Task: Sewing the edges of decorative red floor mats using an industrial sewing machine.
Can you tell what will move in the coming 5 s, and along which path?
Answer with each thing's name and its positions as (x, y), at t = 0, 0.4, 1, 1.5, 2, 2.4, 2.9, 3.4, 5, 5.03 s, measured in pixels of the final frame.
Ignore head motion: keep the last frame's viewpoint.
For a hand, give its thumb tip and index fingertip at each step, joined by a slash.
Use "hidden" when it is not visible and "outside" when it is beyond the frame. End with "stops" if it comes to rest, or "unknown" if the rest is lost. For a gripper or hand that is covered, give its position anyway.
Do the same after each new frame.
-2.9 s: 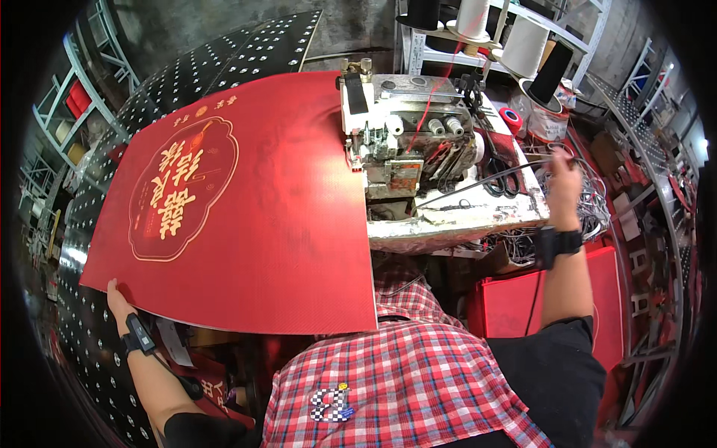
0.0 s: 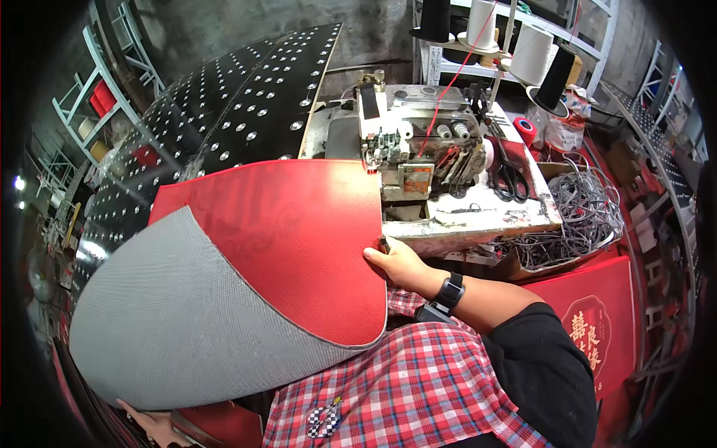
red floor mat with gold characters: (241, 274) (243, 263) (242, 213) (235, 162) (259, 208) (262, 203) (267, 163) (285, 135) (238, 130) (239, 129)
small thread snips: (384, 244) (386, 234) (386, 224) (385, 227) (386, 247) (386, 214) (388, 242) (411, 225) (349, 170) (347, 168)
left hand: (136, 397)/(117, 395) (119, 376)/(129, 361) (120, 317)/(133, 302) (130, 259)/(145, 243) (130, 231)/(151, 222) (120, 302)/(132, 291) (146, 256)/(151, 251) (160, 208)/(167, 211) (324, 153)/(332, 133) (324, 153)/(333, 133)
right hand: (365, 254)/(362, 254) (367, 240)/(362, 243) (367, 234)/(365, 238) (367, 233)/(368, 247) (367, 253)/(364, 267) (368, 214)/(364, 225) (370, 249)/(366, 258) (396, 230)/(397, 240) (352, 149)/(342, 175) (350, 148)/(342, 174)

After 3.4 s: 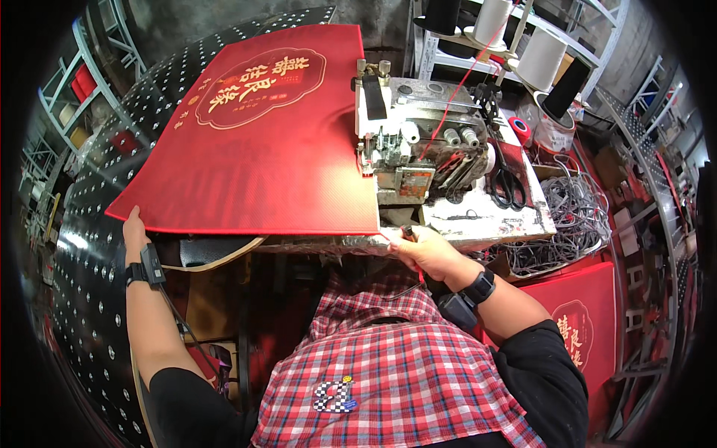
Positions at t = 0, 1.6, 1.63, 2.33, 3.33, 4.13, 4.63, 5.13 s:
red floor mat with gold characters: (269, 123) (222, 113) (224, 112) (239, 111) (182, 131) hidden (626, 251) (574, 354)
small thread snips: (408, 234) (343, 172) (340, 170) (337, 167) (342, 161) (406, 71) (656, 316) hidden
left hand: (135, 205)/(142, 207) (314, 150)/(324, 128) (314, 150)/(324, 127) (320, 154)/(329, 132) (270, 212)/(285, 198) (165, 340)/(162, 340) (180, 376)/(153, 309) (527, 300)/(532, 296)
right hand: (391, 239)/(392, 250) (347, 148)/(335, 177) (344, 146)/(334, 176) (341, 153)/(334, 168) (328, 166)/(323, 170) (394, 116)/(397, 91) (651, 292)/(664, 274) (547, 424)/(552, 424)

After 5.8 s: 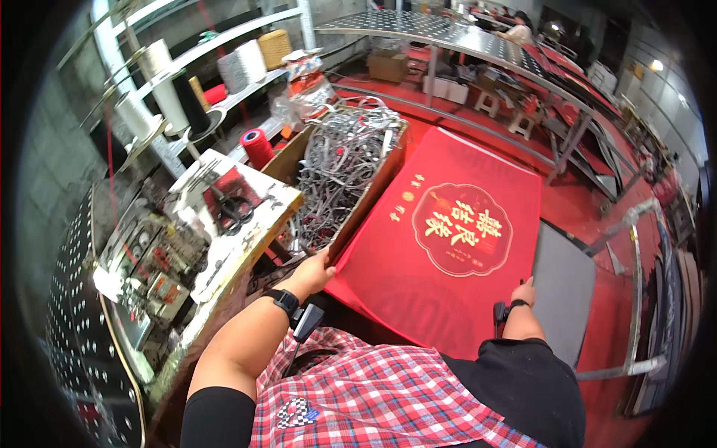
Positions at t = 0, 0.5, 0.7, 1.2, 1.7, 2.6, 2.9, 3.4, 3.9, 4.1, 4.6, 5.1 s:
red floor mat with gold characters: (448, 241) hidden hidden hidden (401, 234) stops
red floor mat with gold characters: hidden hidden hidden hidden hidden outside outside (149, 428) (137, 393) (119, 382) (109, 359) (112, 338)
small thread snips: hidden hidden hidden hidden (176, 361) (177, 324) (168, 310) (181, 335) (180, 342) (181, 343) (181, 332) (193, 319)
left hand: (332, 269)/(326, 248) outside unknown
right hand: (526, 285)/(532, 280) (356, 283)/(351, 279) (282, 295)/(280, 293) (248, 323)/(243, 323) (178, 378)/(162, 368) (172, 342)/(173, 342) (160, 326)/(165, 328) (174, 346)/(182, 351) (175, 355)/(185, 356) (175, 354)/(180, 357) (178, 340)/(186, 347) (197, 322)/(189, 315)

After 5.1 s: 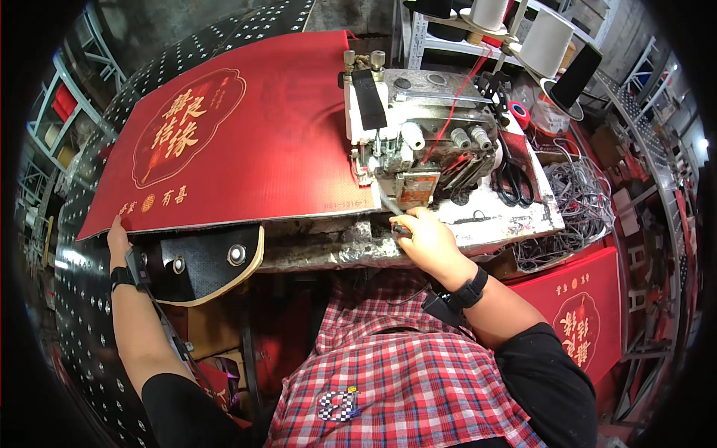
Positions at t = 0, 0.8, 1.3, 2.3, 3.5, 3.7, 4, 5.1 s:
red floor mat with gold characters: (230, 134) (225, 122) (208, 145) (222, 327) (202, 306) (168, 249) (178, 207) (240, 188)
small thread snips: (400, 231) (394, 248) (379, 241) (373, 261) (386, 254) (387, 247) (392, 250) (395, 218)
left hand: (115, 217)/(120, 214) (116, 211)/(122, 210) (99, 257)/(97, 249) unknown
right hand: (403, 238)/(398, 222) (393, 253)/(397, 249) (368, 244)/(366, 227) (362, 279)/(351, 272) (364, 270)/(354, 267) (366, 260)/(355, 256) (368, 261)/(356, 258) (392, 229)/(393, 226)

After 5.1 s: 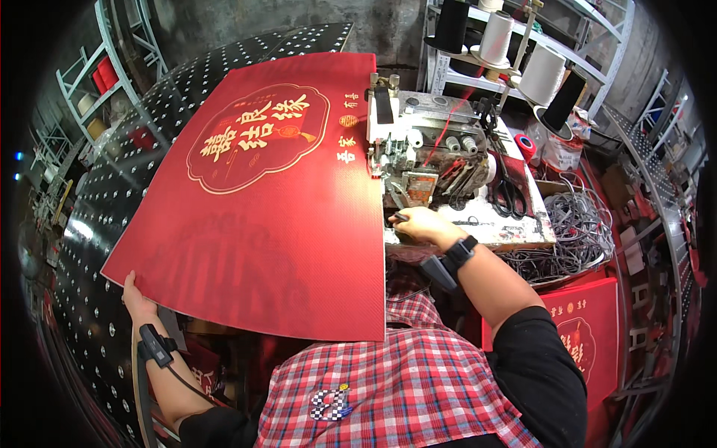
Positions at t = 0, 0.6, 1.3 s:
red floor mat with gold characters: (269, 179) (274, 135) (281, 109)
small thread snips: (400, 217) (607, 202) hidden
gray trimmed edge strip: (397, 199) (497, 219) hidden
left hand: (131, 270)/(136, 263) (148, 205)/(154, 205) (169, 163)/(168, 172)
right hand: (396, 225)/(398, 225) (598, 194)/(592, 192) (585, 200)/(588, 203)

